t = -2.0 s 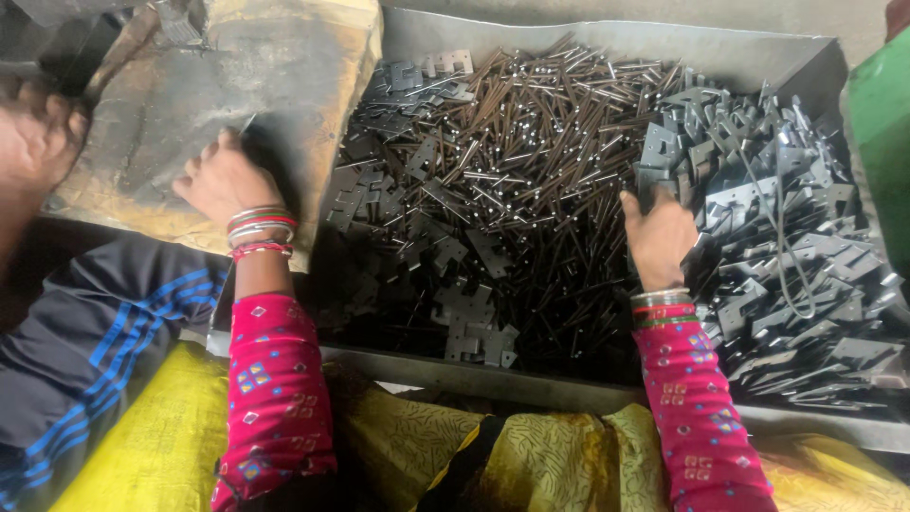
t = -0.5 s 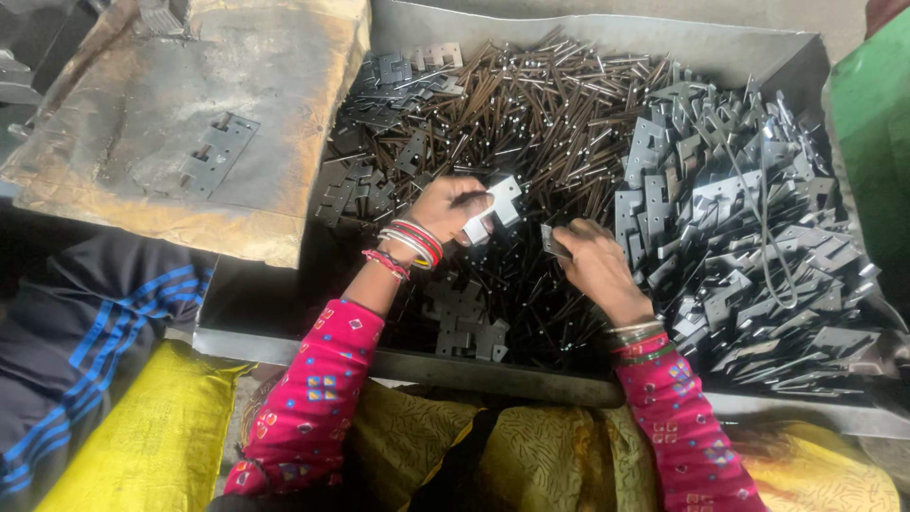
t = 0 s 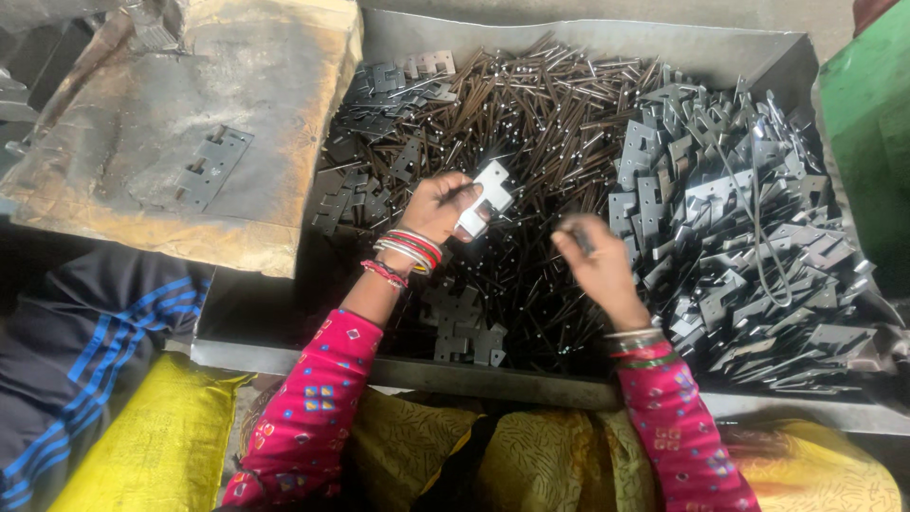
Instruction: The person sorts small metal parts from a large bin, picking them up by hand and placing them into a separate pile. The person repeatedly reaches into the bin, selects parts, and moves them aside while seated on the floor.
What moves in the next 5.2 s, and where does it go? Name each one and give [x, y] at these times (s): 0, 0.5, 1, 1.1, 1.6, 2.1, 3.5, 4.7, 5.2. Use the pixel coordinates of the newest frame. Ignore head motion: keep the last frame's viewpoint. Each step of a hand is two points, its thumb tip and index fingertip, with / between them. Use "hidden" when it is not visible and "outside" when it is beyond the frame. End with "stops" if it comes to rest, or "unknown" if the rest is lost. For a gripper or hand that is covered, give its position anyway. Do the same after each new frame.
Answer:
steel hinge leaf: [485, 196] [550, 248] [225, 138] [206, 155] stops
notched steel hinge leaf: [580, 239] [560, 245] [237, 139] [224, 158] stops
notched steel hinge leaf: hidden hidden [629, 208] [627, 209] [618, 232] [520, 269] [493, 195] [241, 161] [241, 161]
left hand: [480, 189]/[485, 195] [546, 271]/[536, 250] [190, 146]/[193, 142] [157, 156]/[151, 141] [487, 264]/[487, 263] [463, 288]/[459, 292] [462, 225]/[466, 200] [172, 118]/[194, 111] [181, 142]/[195, 135]
right hand: [560, 245]/[563, 233] [580, 225]/[547, 238] [599, 226]/[630, 224] [599, 225]/[627, 223] [622, 224]/[620, 211] [513, 285]/[522, 277] [528, 298]/[527, 276] [467, 350]/[478, 345] [468, 349]/[485, 353]

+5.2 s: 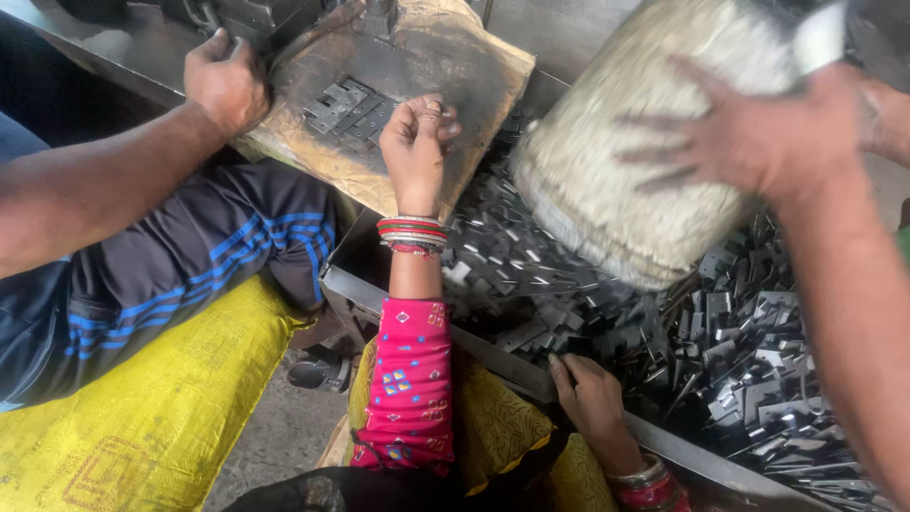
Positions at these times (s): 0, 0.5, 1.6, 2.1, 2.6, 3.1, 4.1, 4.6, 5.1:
notched steel hinge leaf: hidden hidden hidden hidden [708, 379] [777, 391] hidden hidden hidden
left hand: [431, 106]/[439, 105] [456, 118]/[463, 115] [630, 360]/[625, 350] [582, 246]/[585, 227] [642, 354]/[659, 339] [647, 353]/[663, 338] unknown
right hand: [552, 360]/[561, 370] [549, 363]/[556, 371] [655, 369]/[672, 360] [636, 355]/[652, 350] [707, 378]/[714, 389] [817, 384]/[798, 375] [623, 372]/[627, 361] [613, 361]/[618, 356] [640, 355]/[642, 355]

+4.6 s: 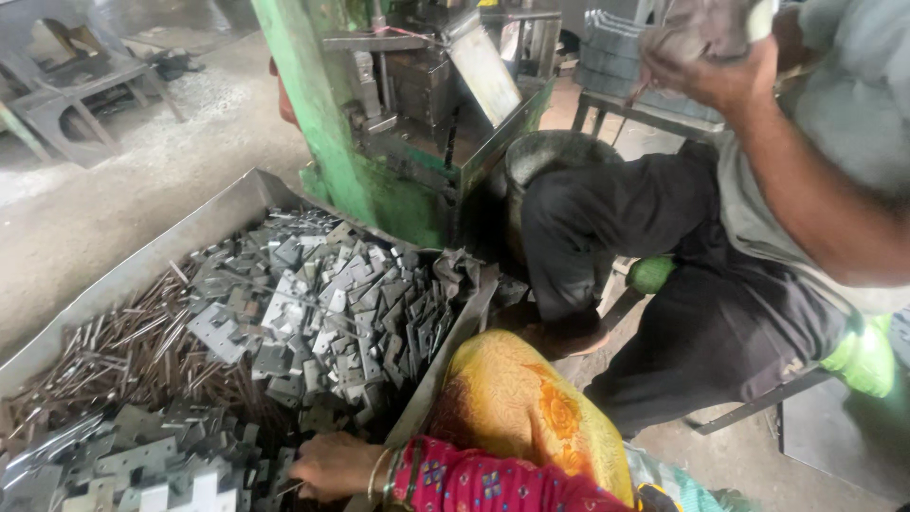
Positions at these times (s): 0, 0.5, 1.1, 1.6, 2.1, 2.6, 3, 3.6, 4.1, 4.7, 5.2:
notched steel hinge leaf: hidden hidden [311, 397] [299, 426] [315, 422] outside outside outside stops
steel hinge leaf: hidden hidden [201, 482] [219, 475] [241, 468] outside outside outside outside outside hidden
notched steel hinge leaf: hidden hidden hidden hidden hidden [358, 377] [371, 377] [324, 444] [340, 419] [345, 386] [320, 438]
steel hinge leaf: hidden hidden hidden hidden hidden hidden hidden hidden [230, 494] outside [301, 466]
thin metal hinge pin: hidden hidden hidden hidden hidden hidden hidden hidden hidden [329, 443] [306, 456]
right hand: [306, 497]/[308, 481] [307, 468]/[313, 456] [330, 343]/[319, 358] [558, 145]/[514, 172] [313, 419]/[320, 401] [358, 374]/[374, 353] [385, 366]/[410, 351] [355, 380]/[352, 378] [333, 438]/[334, 424] [331, 397]/[337, 396] [299, 421]/[276, 454]

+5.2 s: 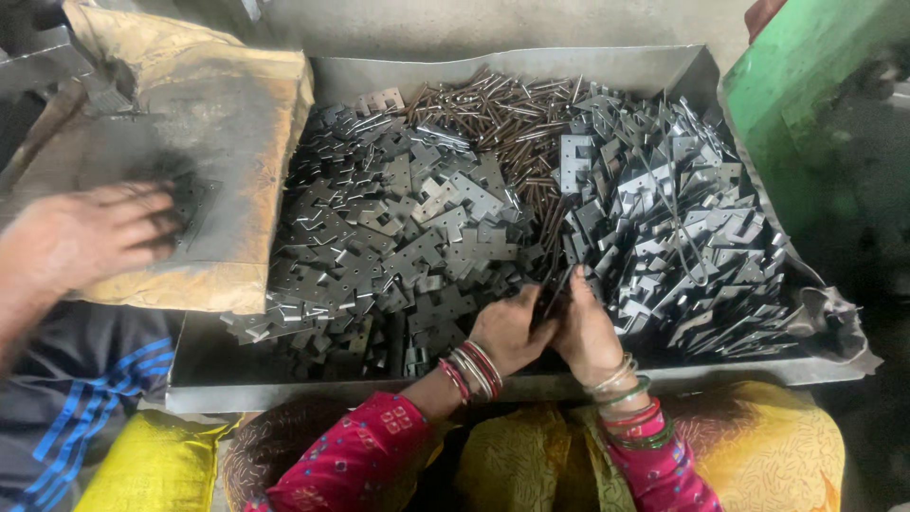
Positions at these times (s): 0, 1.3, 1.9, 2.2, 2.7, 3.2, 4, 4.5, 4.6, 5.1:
notched steel hinge leaf: [563, 289] [187, 220] [187, 220] [187, 220] hidden hidden hidden hidden hidden hidden
steel hinge leaf: [549, 294] [162, 224] [162, 224] [162, 224] hidden hidden hidden hidden hidden hidden
notched steel hinge leaf: hidden [572, 295] [538, 334] [584, 296] [547, 297] [328, 175] [196, 217] hidden hidden hidden
steel hinge leaf: hidden hidden hidden [437, 264] [532, 302] [316, 179] [173, 221] hidden hidden hidden
notched steel hinge leaf: hidden hidden hidden hidden hidden hidden [674, 248] [489, 318] [480, 321] [524, 296]
steel hinge leaf: hidden hidden hidden hidden hidden hidden hidden [366, 268] [367, 268] [330, 176]
left hand: [552, 323]/[533, 286] [455, 261]/[449, 256] [457, 276]/[458, 275] [438, 233]/[438, 229] [554, 317]/[537, 294] [309, 203]/[318, 183] [376, 255]/[370, 248] [383, 252]/[371, 243] [368, 243]/[356, 236] [317, 206]/[325, 191]
right hand: [578, 264]/[538, 271] [612, 280]/[605, 269] [542, 343]/[526, 320] [554, 305]/[554, 296] [570, 272]/[528, 281] [560, 324]/[570, 306] [683, 291]/[672, 275] [498, 331]/[504, 323] [493, 340]/[496, 326] [506, 306]/[507, 299]

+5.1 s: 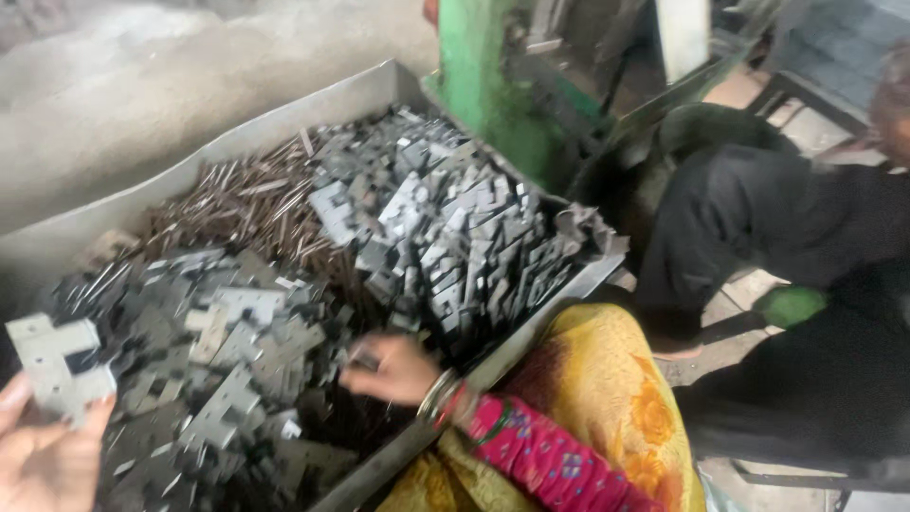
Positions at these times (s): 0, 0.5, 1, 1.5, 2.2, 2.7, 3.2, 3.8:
notched steel hinge leaf: [364, 358] [357, 342] [368, 340] [381, 338] outside outside stops
steel hinge leaf: [61, 368] [340, 355] [245, 356] [278, 362] outside outside stops
notched steel hinge leaf: hidden hidden hidden hidden [467, 310] [457, 322] [379, 357] [349, 374]
steel hinge leaf: hidden hidden hidden hidden hidden hidden [238, 344] [203, 350]
left hand: [61, 412]/[66, 387] [360, 365]/[338, 333] [230, 411]/[233, 369] [270, 379]/[263, 352] outside [230, 379]/[234, 377] [236, 357]/[223, 357] [201, 344]/[209, 330]
right hand: [349, 380]/[349, 372] [363, 326]/[343, 340] [411, 311]/[434, 297] [386, 336]/[401, 329] [492, 257]/[449, 286] [476, 260]/[445, 284] [378, 371]/[377, 361] [354, 390]/[351, 379]

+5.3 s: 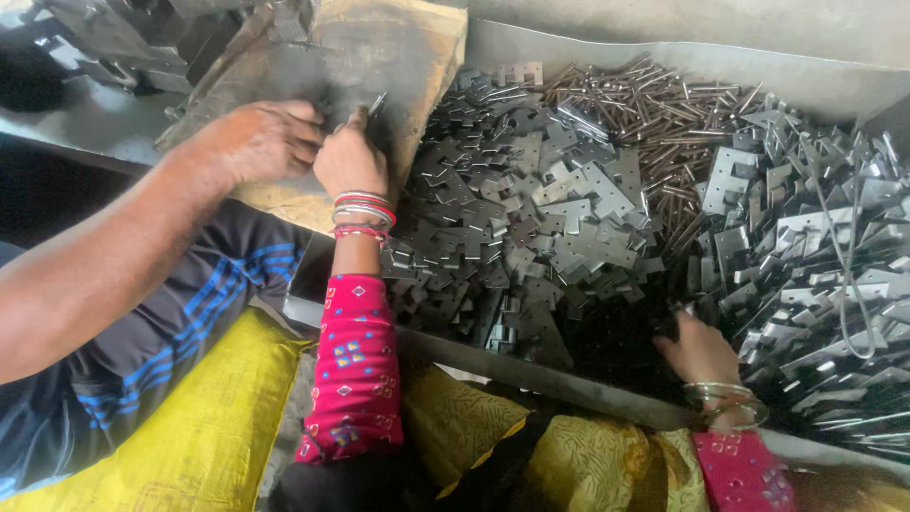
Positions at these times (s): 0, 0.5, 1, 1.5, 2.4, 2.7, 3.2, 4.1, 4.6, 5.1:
notched steel hinge leaf: [368, 119] [349, 130] [354, 134] [354, 134] [354, 134] [354, 134] hidden hidden hidden hidden
steel hinge leaf: [358, 124] [339, 131] [333, 132] [333, 132] [333, 132] [333, 132] hidden hidden hidden hidden
notched steel hinge leaf: hidden [692, 313] [689, 310] [657, 312] hidden hidden [694, 308] [351, 103] [351, 142] [351, 142]
steel hinge leaf: hidden hidden hidden hidden [596, 254] [598, 256] [601, 242] [342, 107] [336, 141] [336, 141]
notched steel hinge leaf: hidden hidden hidden hidden hidden hidden hidden [757, 328] [699, 332] [710, 304]
left hand: [358, 139]/[364, 107] [335, 147]/[333, 115] [555, 239]/[558, 235] [574, 321]/[571, 321] [591, 252]/[583, 250] [589, 254]/[583, 252] [594, 217]/[598, 216] [332, 135]/[338, 119] [568, 212]/[562, 191] [600, 268]/[615, 248]
right hand: [657, 341]/[680, 319] [671, 322]/[683, 309] [738, 326]/[721, 305] [642, 325]/[657, 304] [622, 347]/[621, 317] [626, 335]/[630, 317] [680, 298]/[666, 289] [734, 327]/[764, 338] [677, 332]/[689, 324] [694, 312]/[707, 284]

